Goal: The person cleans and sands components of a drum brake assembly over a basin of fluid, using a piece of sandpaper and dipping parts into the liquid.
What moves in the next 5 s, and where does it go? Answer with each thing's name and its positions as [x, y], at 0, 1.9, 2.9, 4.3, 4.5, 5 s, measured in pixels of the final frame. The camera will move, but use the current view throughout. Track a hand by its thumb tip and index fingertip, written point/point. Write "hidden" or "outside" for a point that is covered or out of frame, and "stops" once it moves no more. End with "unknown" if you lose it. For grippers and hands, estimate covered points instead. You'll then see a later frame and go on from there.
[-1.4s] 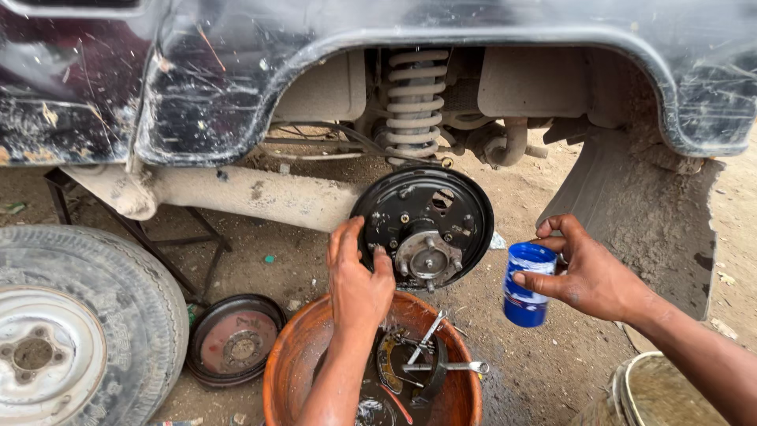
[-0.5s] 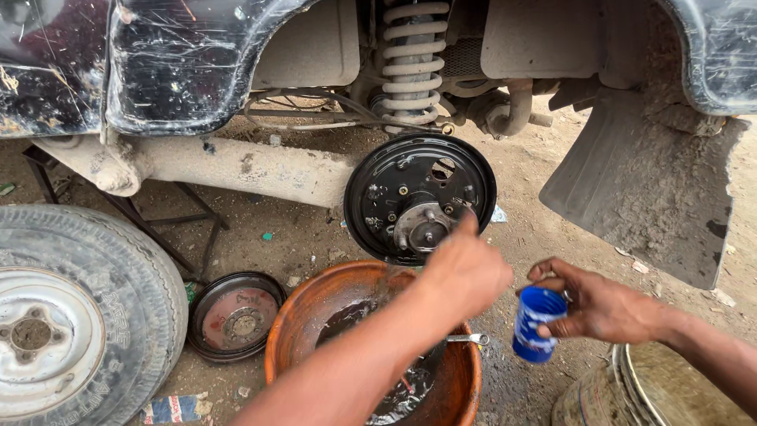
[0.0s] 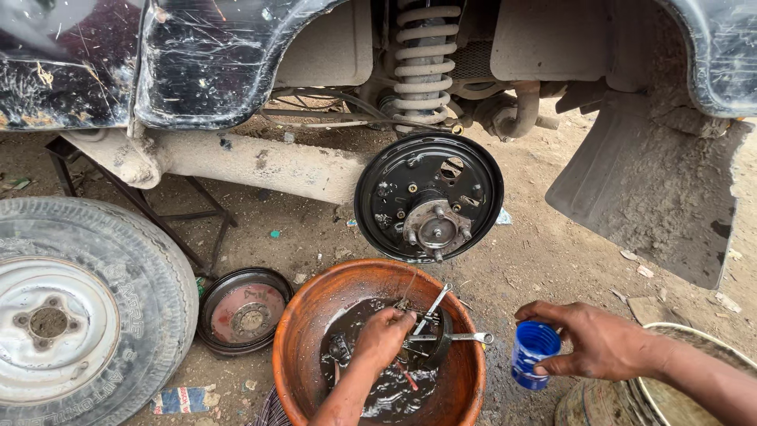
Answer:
curved brake shoe: [392, 328] [392, 328] [392, 328] [362, 375] [363, 377] [369, 337]
curved brake shoe: [442, 340] [442, 340] [440, 327] [419, 388] [423, 390] [410, 341]
left hand: [413, 320]/[402, 318] [296, 338]/[305, 331] [293, 334]/[298, 330] [367, 350]/[372, 349] [375, 344]/[368, 334] [418, 363]/[403, 332]

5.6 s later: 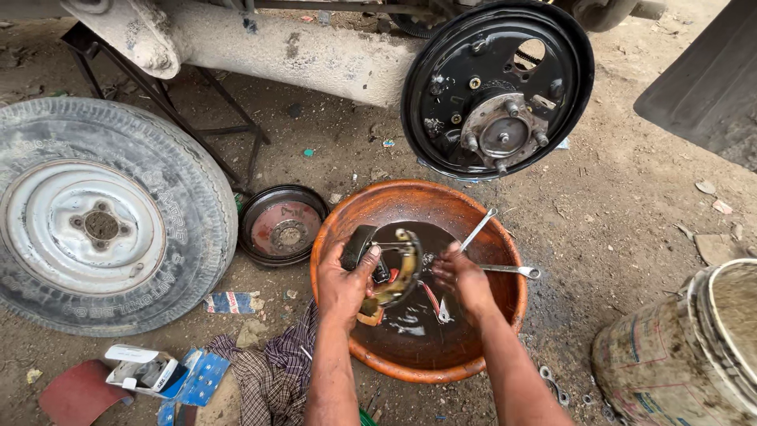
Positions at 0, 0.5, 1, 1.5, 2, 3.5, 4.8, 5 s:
curved brake shoe: [357, 248] [351, 266] [376, 278] [377, 277] [384, 249] [401, 284] [384, 272] [386, 274]
curved brake shoe: [406, 270] [395, 269] [411, 281] [402, 272] [404, 272] [439, 324] [428, 285] [432, 284]
red-handled pliers: [431, 298] [423, 287] [454, 284] [441, 262] [446, 267] [390, 334] stops
left hand: [376, 253]/[369, 246] [335, 237]/[338, 231] [368, 237]/[371, 242] [355, 229]/[367, 233] [366, 217]/[383, 224] [384, 240]/[392, 246] [363, 243]/[377, 246] [371, 245]/[377, 243]
right hand: [445, 255]/[438, 257] [441, 299]/[440, 301] [496, 302]/[469, 278] [450, 303]/[475, 239] [450, 301]/[464, 254] [458, 265]/[446, 266] [413, 286]/[418, 272] [430, 271]/[430, 268]

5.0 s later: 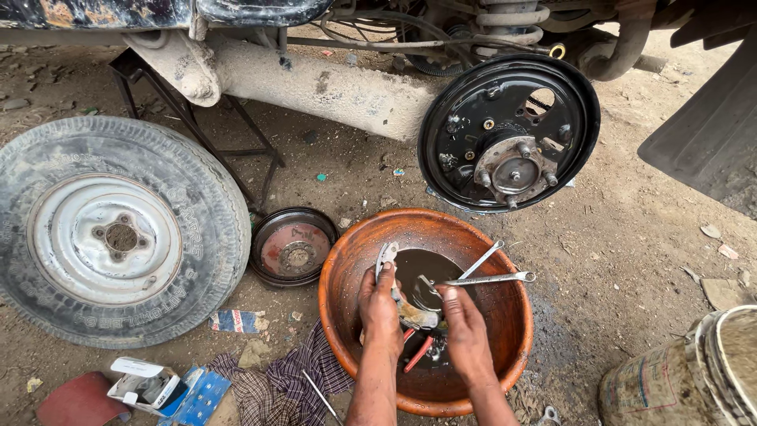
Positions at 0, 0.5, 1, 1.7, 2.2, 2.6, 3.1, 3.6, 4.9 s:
curved brake shoe: [399, 296] [408, 293] [431, 286] [416, 296] [409, 317] [413, 316] [356, 297] [351, 305] [407, 305]
left hand: [387, 267]/[393, 265] [427, 290]/[421, 270] [437, 306]/[436, 279] [406, 280]/[419, 281] [410, 281]/[416, 289] [413, 280]/[409, 295] [336, 275]/[353, 272] [347, 284]/[353, 277] [398, 288]/[401, 276]
right hand: [444, 295]/[444, 292] [419, 315]/[413, 311] [432, 310]/[426, 312] [416, 323]/[419, 310] [383, 352]/[406, 296] [399, 343]/[425, 327] [447, 347]/[453, 321] [437, 339]/[438, 308] [458, 317]/[450, 294]

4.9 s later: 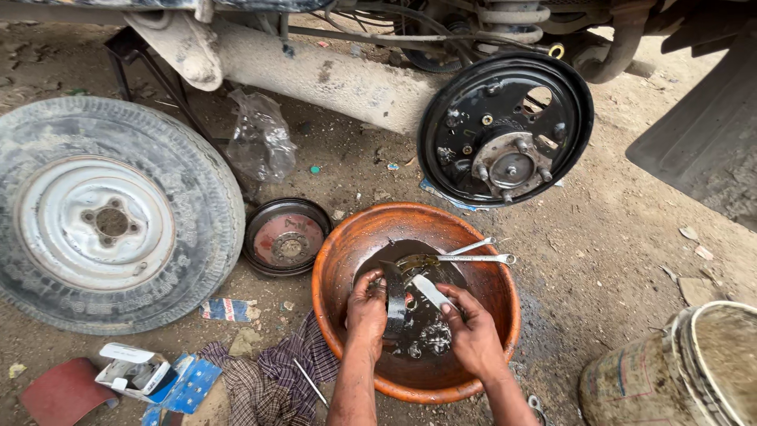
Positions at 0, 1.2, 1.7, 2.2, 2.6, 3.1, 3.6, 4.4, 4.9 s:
curved brake shoe: [394, 301] [421, 316] [386, 319] [400, 322] [414, 323] [408, 314] [385, 326] [399, 326] [398, 321]
flat metal scraper blade: [433, 293] [427, 274] [428, 307] [397, 300] [419, 287] [416, 289] [389, 281] [341, 268] [446, 312]
clear plastic bag: [260, 138] [260, 138] [260, 138] [260, 138] [260, 138] [260, 138] [260, 138] [267, 231] [244, 364]
left hand: [385, 283]/[388, 272] [409, 304]/[414, 292] [377, 295]/[368, 278] [398, 303]/[395, 278] [416, 306]/[419, 284] [405, 296]/[397, 267] [370, 302]/[370, 278] [375, 293]/[393, 295] [373, 284]/[380, 276]
right hand: [443, 312]/[436, 290] [440, 291]/[436, 277] [426, 313]/[426, 318] [421, 304]/[412, 290] [429, 297]/[426, 288] [430, 295]/[427, 282] [446, 289]/[439, 291] [324, 257]/[318, 259] [448, 318]/[454, 315]

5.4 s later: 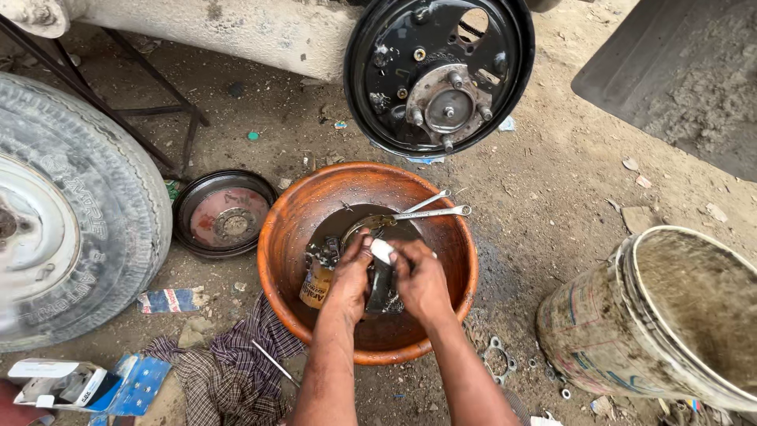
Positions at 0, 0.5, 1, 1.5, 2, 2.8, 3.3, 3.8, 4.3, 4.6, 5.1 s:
curved brake shoe: [380, 282] [379, 284] [372, 284] [391, 293] [368, 280] [343, 279] [358, 277] [360, 266] [365, 274] [372, 274] [339, 265]
flat metal scraper blade: [383, 251] [384, 247] [377, 259] [392, 241] [370, 256] [417, 259] [363, 278] [357, 265] [358, 255] [360, 248] [368, 279]
left hand: [368, 245]/[366, 233] [370, 248]/[379, 241] [369, 239]/[376, 233] [382, 263]/[387, 246] [366, 247]/[366, 226] [321, 253]/[347, 252] [333, 251]/[343, 251] [343, 244]/[352, 245] [346, 247]/[358, 244] [347, 244]/[356, 246] [313, 244]/[327, 244]
right hand: [391, 262]/[385, 250] [390, 251]/[387, 239] [388, 263]/[388, 252] [395, 249]/[395, 240] [383, 262]/[381, 249] [411, 273]/[417, 266] [383, 281]/[375, 270] [374, 273]/[366, 260] [380, 258]/[369, 244] [381, 254]/[370, 240] [383, 282]/[377, 272]

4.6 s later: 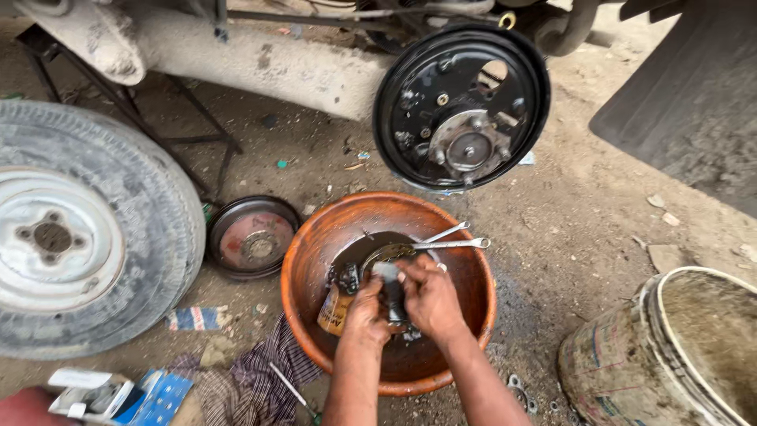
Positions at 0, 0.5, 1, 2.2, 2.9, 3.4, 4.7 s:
curved brake shoe: [394, 298] [362, 288] [313, 283] [398, 266] [416, 232] [420, 258] [415, 253]
flat metal scraper blade: [387, 272] [392, 303] [393, 322] [404, 340] stops
small red sandpaper piece: hidden hidden hidden [440, 250] [435, 255] hidden [426, 268]
left hand: [370, 268]/[378, 270] [338, 266]/[351, 267] [288, 260]/[313, 267] [385, 241]/[385, 233] [408, 209]/[401, 189] [425, 240]/[415, 216] [412, 248]/[408, 231]
right hand: [405, 279]/[395, 265] [405, 307]/[400, 297] [401, 332]/[406, 315] [426, 255]/[430, 257] [433, 254]/[438, 242] [436, 233]/[430, 233] [427, 253]/[435, 248]

